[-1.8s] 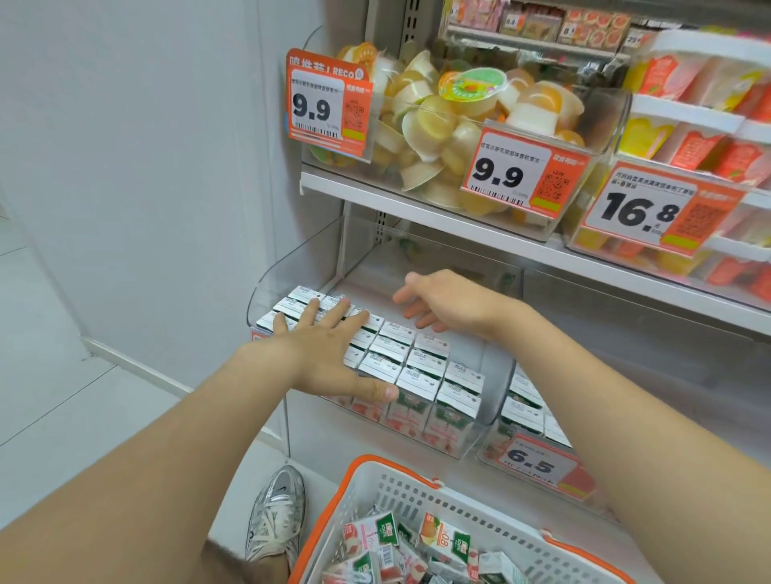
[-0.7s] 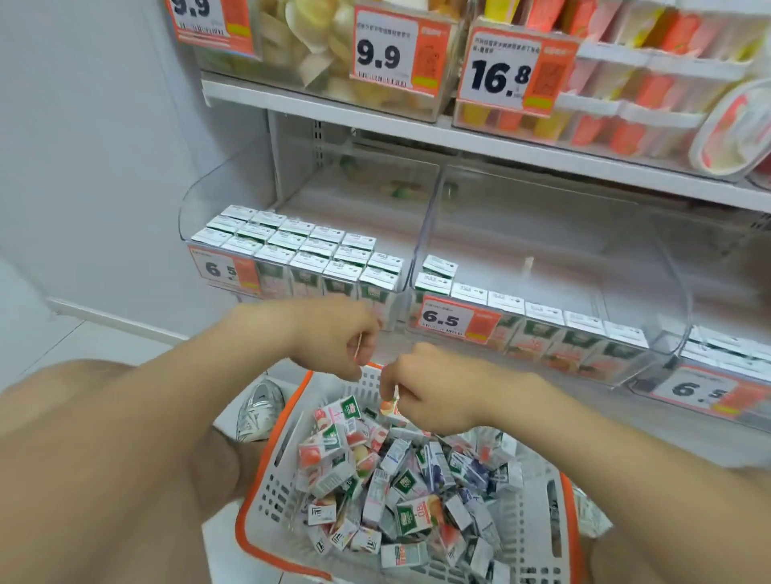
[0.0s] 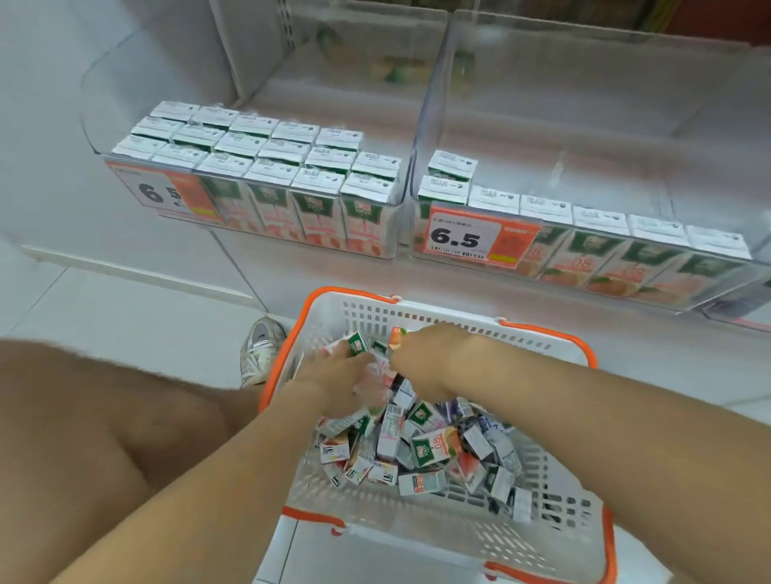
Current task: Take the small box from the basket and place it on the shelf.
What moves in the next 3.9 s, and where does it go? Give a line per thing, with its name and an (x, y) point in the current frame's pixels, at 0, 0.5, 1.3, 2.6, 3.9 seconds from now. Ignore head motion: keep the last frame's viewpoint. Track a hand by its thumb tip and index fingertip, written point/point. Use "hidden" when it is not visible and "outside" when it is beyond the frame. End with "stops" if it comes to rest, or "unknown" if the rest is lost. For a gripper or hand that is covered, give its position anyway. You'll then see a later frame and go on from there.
small peach juice carton: (347, 348) (346, 351) (347, 362) (315, 95) hidden
small peach juice carton: hidden hidden (403, 359) (397, 55) (227, 41)
left hand: (362, 399)/(372, 357) (377, 385)/(364, 366) (343, 350)/(337, 365) (293, 77)/(307, 23) (126, 72)/(116, 1)
right hand: (429, 367)/(423, 374) (433, 381)/(429, 390) (402, 368)/(431, 359) (404, 74)/outside (223, 42)/outside

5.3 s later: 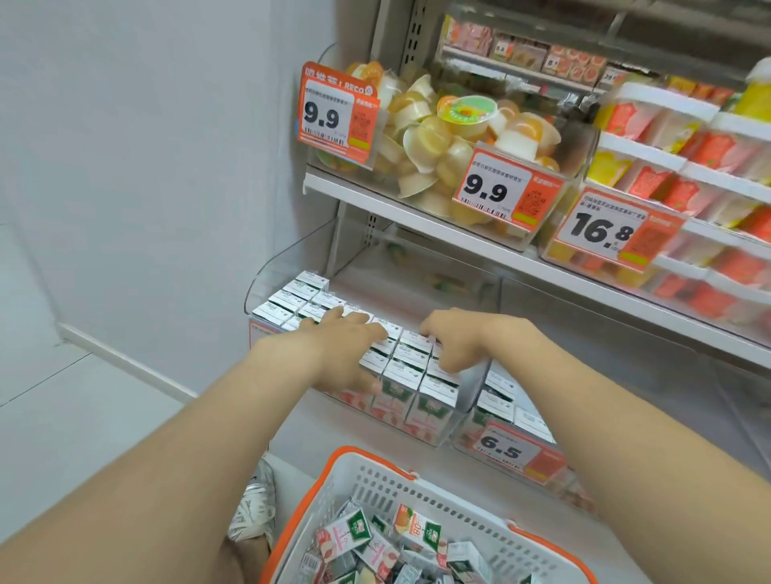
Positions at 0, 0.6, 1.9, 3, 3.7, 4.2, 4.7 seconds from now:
small peach juice carton: (343, 535) (343, 535) (343, 535) (357, 526) (423, 529) (488, 471) (496, 345)
small orange juice carton: (417, 526) (417, 526) hidden outside (504, 562) (603, 469) (534, 384)
left hand: (377, 384)/(386, 333) (382, 373)/(389, 332) (399, 558)/(414, 526) outside/(368, 556) (446, 517)/(440, 541) (511, 512)/(507, 470) (540, 357)/(510, 320)
right hand: (453, 357)/(444, 353) (450, 331)/(429, 316) outside outside (512, 546)/(528, 542) (629, 455)/(626, 444) (538, 390)/(544, 374)

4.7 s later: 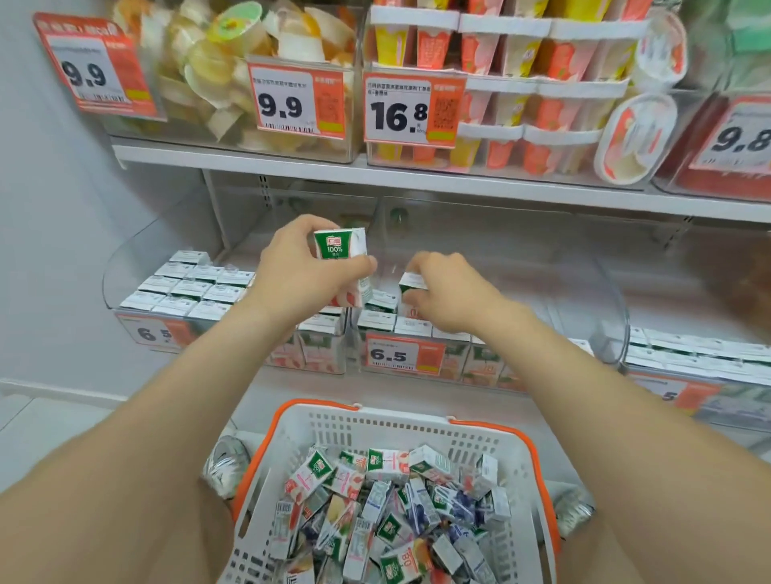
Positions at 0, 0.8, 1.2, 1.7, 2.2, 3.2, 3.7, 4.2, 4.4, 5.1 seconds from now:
small peach juice carton: (343, 263) (348, 269) (351, 246) (332, 255) (233, 227) (218, 260) stops
small orange juice carton: (412, 289) (416, 305) (417, 312) stops
small peach juice carton: (308, 474) (308, 474) (308, 474) (308, 474) (308, 474) (308, 474) hidden hidden hidden (304, 514)
left hand: (373, 260)/(342, 234) (377, 253)/(355, 249) (385, 253)/(337, 229) (272, 290)/(254, 242) (219, 351)/(203, 283) (239, 323)/(207, 270) (294, 472)/(307, 454) (318, 490)/(336, 447) (319, 487)/(336, 458) (326, 484)/(313, 465)
right hand: (410, 292)/(418, 276) (380, 296)/(395, 319) (389, 208)/(375, 216) (336, 258)/(337, 234) (230, 231)/(233, 207) (219, 267)/(210, 276) (374, 457)/(372, 459) (406, 510)/(400, 513) (403, 515)/(401, 521) (404, 481)/(402, 480)

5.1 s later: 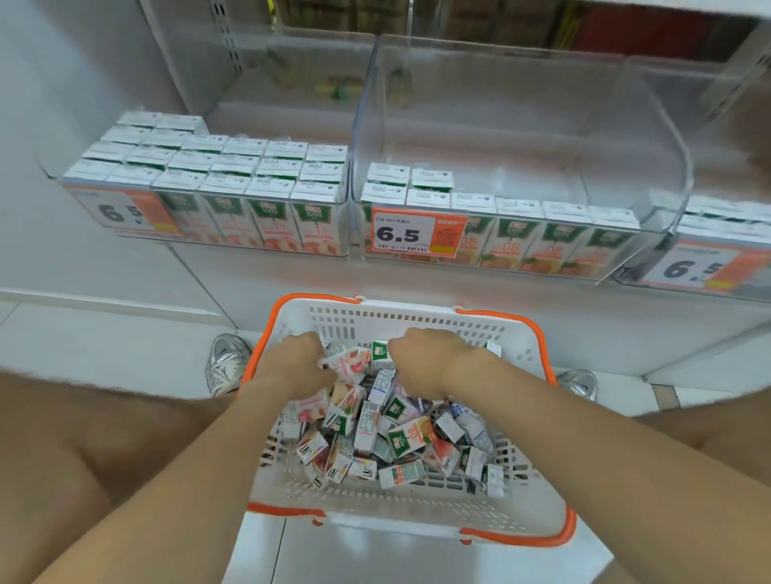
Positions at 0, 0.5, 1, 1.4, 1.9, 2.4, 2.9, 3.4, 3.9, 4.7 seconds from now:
small peach juice carton: (312, 397) (284, 349) (183, 67) (220, 110) (214, 125) stops
small peach juice carton: hidden (375, 324) (277, 120) (253, 81) (249, 129) hidden hidden hidden (255, 130) (255, 130)
left hand: (332, 371)/(317, 355) (328, 309)/(312, 315) (187, 66)/(171, 41) (197, 113)/(217, 96) (170, 137)/(193, 112) (213, 212)/(183, 121) (218, 203)/(188, 121) (220, 205)/(191, 118) (312, 317)/(313, 299) (317, 443)/(331, 418)
right hand: (413, 364)/(411, 363) (356, 326)/(387, 320) (255, 135)/(263, 78) (255, 95)/(245, 51) (254, 114)/(261, 120) (194, 75)/(213, 127) (190, 83)/(211, 112) (195, 51)/(230, 103) (335, 323)/(311, 340) (393, 430)/(411, 432)

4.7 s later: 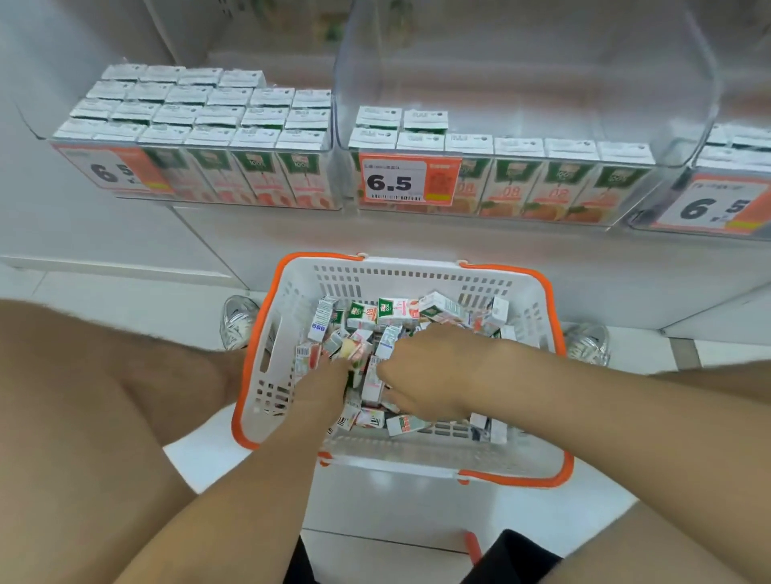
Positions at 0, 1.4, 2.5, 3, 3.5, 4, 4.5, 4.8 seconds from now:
small orange juice carton: (353, 354) (366, 356) (434, 6) (419, 31) (563, 53) (545, 83) (529, 110) (521, 125)
small orange juice carton: hidden (422, 320) (509, 80) (472, 117) stops
left hand: (326, 396)/(340, 373) (373, 379)/(357, 370) outside outside (515, 116)/(485, 86) (476, 203)/(459, 125) (477, 105)/(457, 85) (400, 271)/(400, 276)
right hand: (388, 380)/(408, 383) (422, 330)/(421, 300) (525, 77)/(518, 51) (467, 90)/(452, 50) (549, 86)/(551, 54) (521, 128)/(522, 139) (503, 94)/(490, 127) (460, 321)/(454, 317)

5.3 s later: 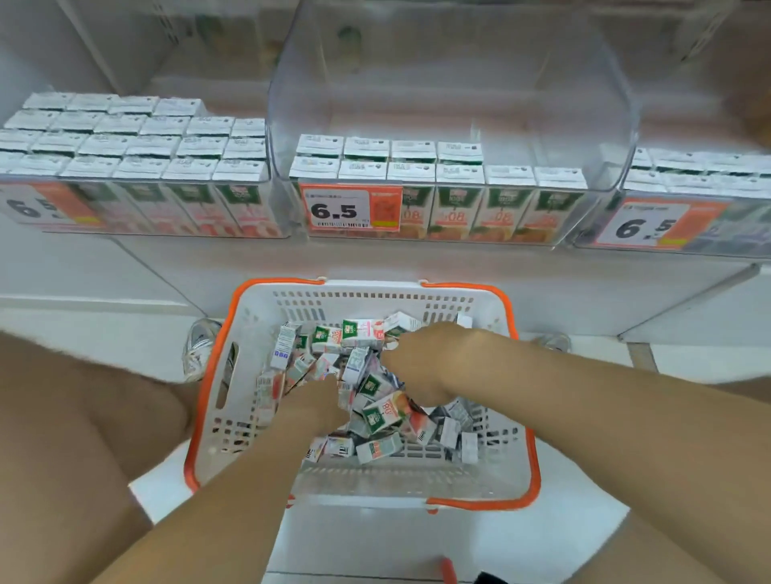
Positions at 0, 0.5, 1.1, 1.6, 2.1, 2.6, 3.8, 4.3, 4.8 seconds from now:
small orange juice carton: hidden hidden (323, 392) (308, 291) (466, 115) (506, 150) (493, 150) stops
small peach juice carton: hidden hidden (338, 347) (351, 214) (594, 56) (610, 60) (191, 27) (194, 104) (139, 83)
left hand: (348, 415)/(331, 399) (346, 426)/(329, 418) (325, 384)/(322, 355) (315, 291)/(302, 254) (461, 113)/(466, 70) (503, 150)/(528, 131) (169, 123)/(156, 80) (190, 156)/(176, 109) (164, 129)/(151, 107)
right hand: (421, 371)/(402, 366) (410, 387)/(403, 388) (361, 350)/(350, 310) (329, 203)/(352, 237) (582, 60)/(588, 60) (589, 80)/(609, 24) (206, 50)/outside (221, 98)/(211, 96) (169, 83)/(167, 95)

